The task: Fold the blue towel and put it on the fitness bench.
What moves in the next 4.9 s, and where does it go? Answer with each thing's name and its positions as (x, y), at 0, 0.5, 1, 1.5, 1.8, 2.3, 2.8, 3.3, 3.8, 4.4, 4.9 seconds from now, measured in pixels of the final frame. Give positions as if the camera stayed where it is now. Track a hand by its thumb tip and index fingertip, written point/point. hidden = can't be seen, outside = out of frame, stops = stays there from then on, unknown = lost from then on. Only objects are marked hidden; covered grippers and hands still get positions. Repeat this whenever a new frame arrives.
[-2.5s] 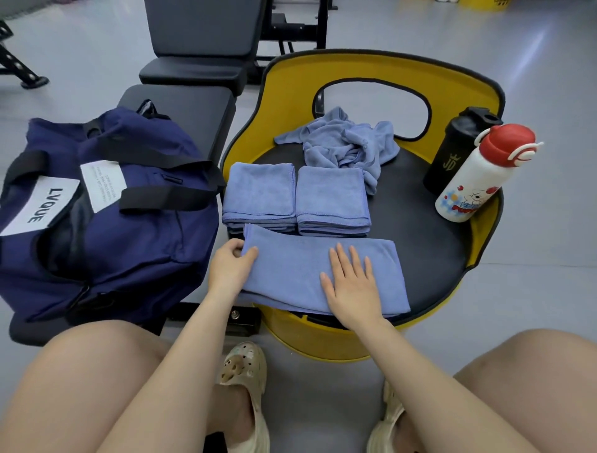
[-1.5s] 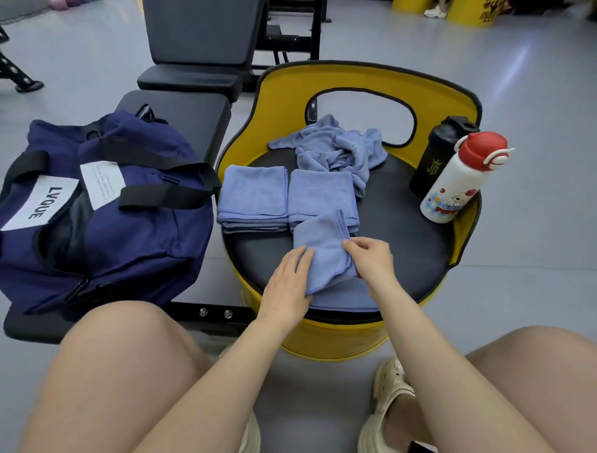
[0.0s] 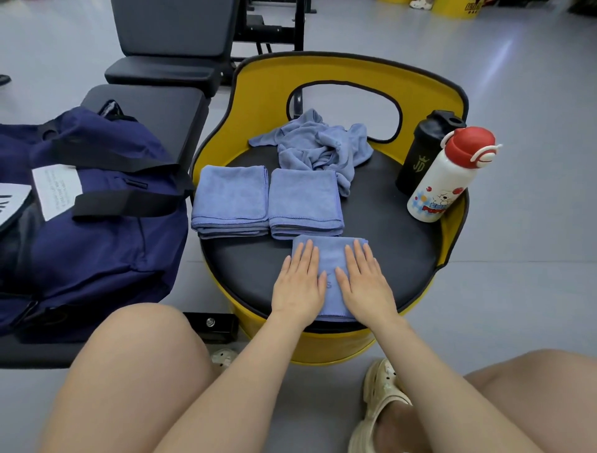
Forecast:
blue towel: (330, 278) (295, 278) (261, 276) (259, 273) (267, 270) (259, 276) (259, 276) (259, 276) (259, 276) (259, 276) hidden
blue towel: (323, 152) (323, 152) (323, 152) (323, 152) (323, 152) (323, 152) (323, 152) (332, 153) (329, 157) (340, 82) outside
left hand: (325, 268)/(314, 241) (281, 269)/(271, 241) (240, 268)/(230, 241) (237, 267)/(228, 239) (240, 260)/(232, 228) (268, 197)/(265, 159) (303, 125)/(302, 102) (326, 121)/(320, 113) (321, 133)/(323, 117) outside/(350, 5) outside
right hand: (339, 268)/(351, 243) (297, 269)/(310, 242) (256, 269)/(268, 241) (255, 267)/(265, 239) (269, 261)/(277, 232) (325, 195)/(334, 168) (356, 127)/(366, 115) (346, 129)/(353, 124) (344, 137)/(345, 140) (373, 25)/(369, 24) outside

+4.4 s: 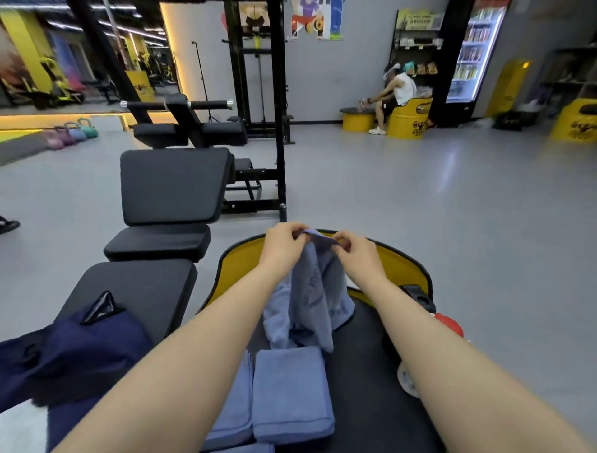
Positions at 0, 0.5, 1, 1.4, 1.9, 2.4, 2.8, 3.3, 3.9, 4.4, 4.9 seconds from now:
blue towel: (312, 291) (315, 262) (317, 261) hidden hidden hidden hidden outside outside outside outside
left hand: (305, 232)/(313, 233) (338, 96)/(336, 105) outside unknown
right hand: (334, 244)/(331, 242) (350, 146)/(342, 163) outside unknown

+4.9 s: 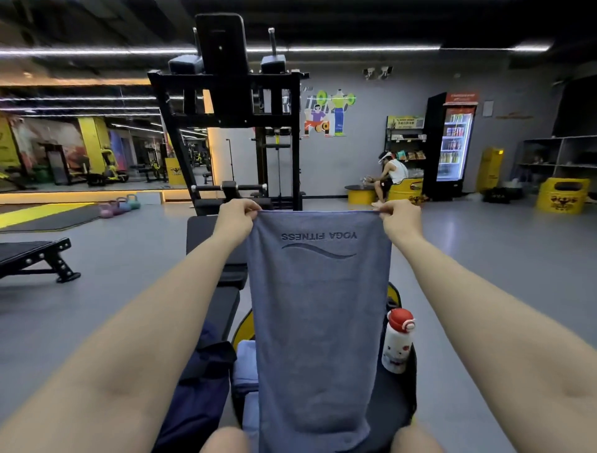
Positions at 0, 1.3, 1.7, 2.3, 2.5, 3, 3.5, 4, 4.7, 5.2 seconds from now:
blue towel: (319, 327) (305, 413) (303, 415) (304, 415) (304, 415) (310, 417) (309, 410) (311, 402) (318, 398) (313, 388)
left hand: (251, 209)/(259, 208) (267, 393)/(273, 394) (275, 433)/(277, 432) (268, 391)/(270, 389) (257, 382)/(263, 379) (267, 375)/(269, 375) (266, 355)/(267, 354) (261, 348)/(264, 346) (257, 341)/(261, 339) (253, 335)/(255, 332)
right hand: (384, 211)/(376, 209) (352, 392)/(346, 397) (352, 421)/(351, 426) (356, 397)/(354, 397) (357, 383)/(357, 380) (356, 375)/(360, 374) (342, 366)/(356, 369) (360, 358)/(363, 358) (387, 336)/(390, 337) (381, 340)/(382, 330)

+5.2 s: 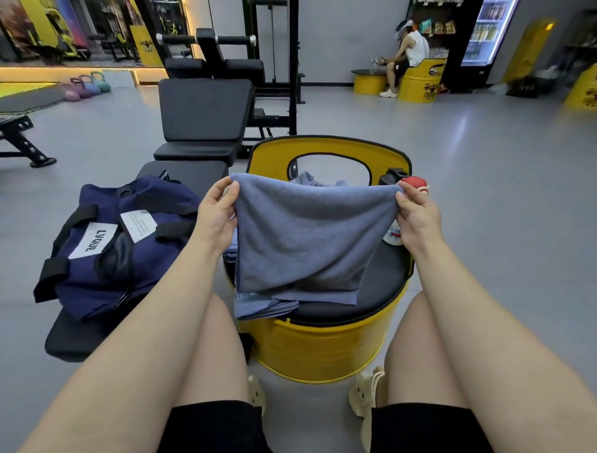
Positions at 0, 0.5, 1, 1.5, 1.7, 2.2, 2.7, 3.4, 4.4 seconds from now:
blue towel: (310, 239) (309, 237) (312, 207) (304, 217) (298, 226) (301, 227) (328, 231) (337, 259) (309, 247)
left hand: (237, 183)/(238, 178) (244, 168)/(243, 164) (216, 126)/(214, 121) (209, 119)/(204, 111) (206, 118)/(202, 111) (194, 122)/(190, 114) (207, 139)/(205, 133) (220, 163)/(228, 158) (248, 193)/(249, 189)
right hand: (394, 195)/(397, 184) (388, 186)/(393, 184) (409, 150)/(415, 141) (417, 146)/(424, 139) (418, 153)/(421, 152) (435, 151)/(432, 140) (465, 124)/(455, 123) (463, 153)/(458, 150) (385, 192)/(382, 191)

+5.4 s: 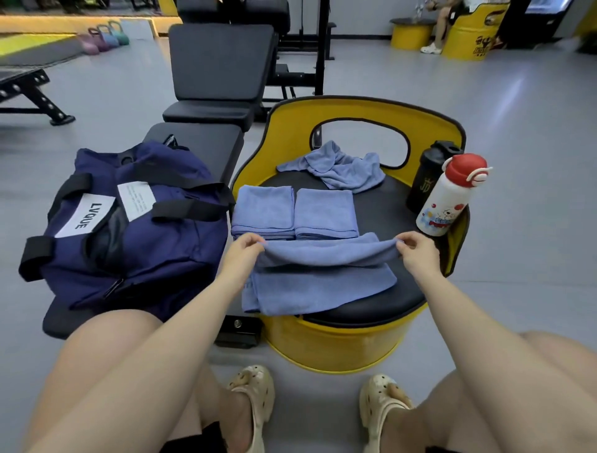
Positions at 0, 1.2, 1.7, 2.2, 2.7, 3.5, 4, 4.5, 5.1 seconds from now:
blue towel: (322, 272) (326, 271) (337, 251) (343, 218) (336, 222) (338, 246) (324, 263) (324, 271) (324, 272)
left hand: (260, 248)/(265, 247) (259, 256)/(256, 258) (268, 222)/(265, 225) (257, 182)/(259, 180) (249, 188)/(253, 186) (278, 226)/(273, 205) (257, 251)/(251, 229) (260, 250)/(260, 233) (305, 262)/(300, 240)
right hand: (399, 241)/(394, 240) (382, 229)/(379, 232) (407, 211)/(410, 210) (437, 196)/(437, 191) (438, 191)/(424, 192) (407, 221)/(411, 211) (392, 255)/(393, 237) (383, 258)/(391, 245) (347, 268)/(349, 249)

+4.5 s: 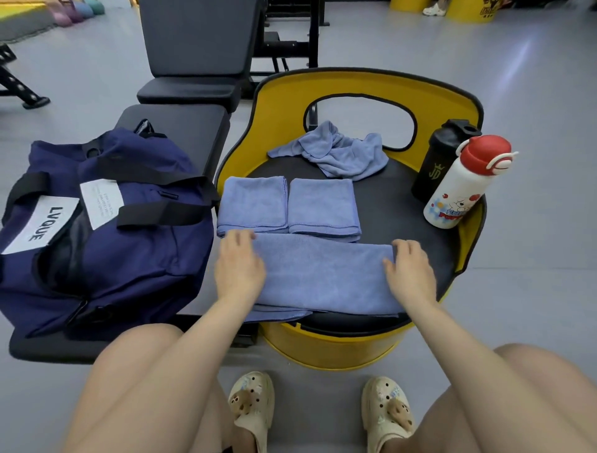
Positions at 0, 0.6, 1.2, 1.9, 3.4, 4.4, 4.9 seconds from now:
blue towel: (323, 276) (323, 276) (317, 275) (324, 277) (357, 274) (349, 278) (348, 276)
left hand: (250, 255)/(249, 235) (300, 267)/(295, 239) (255, 259)/(241, 255) (285, 240)/(281, 232) (331, 300)/(342, 261) (303, 268)/(296, 245) (304, 258)/(298, 236)
right hand: (389, 257)/(397, 243) (348, 272)/(350, 247) (336, 269)/(342, 243) (326, 254)/(327, 246) (387, 264)/(390, 270) (330, 274)/(334, 247) (329, 264)/(335, 240)

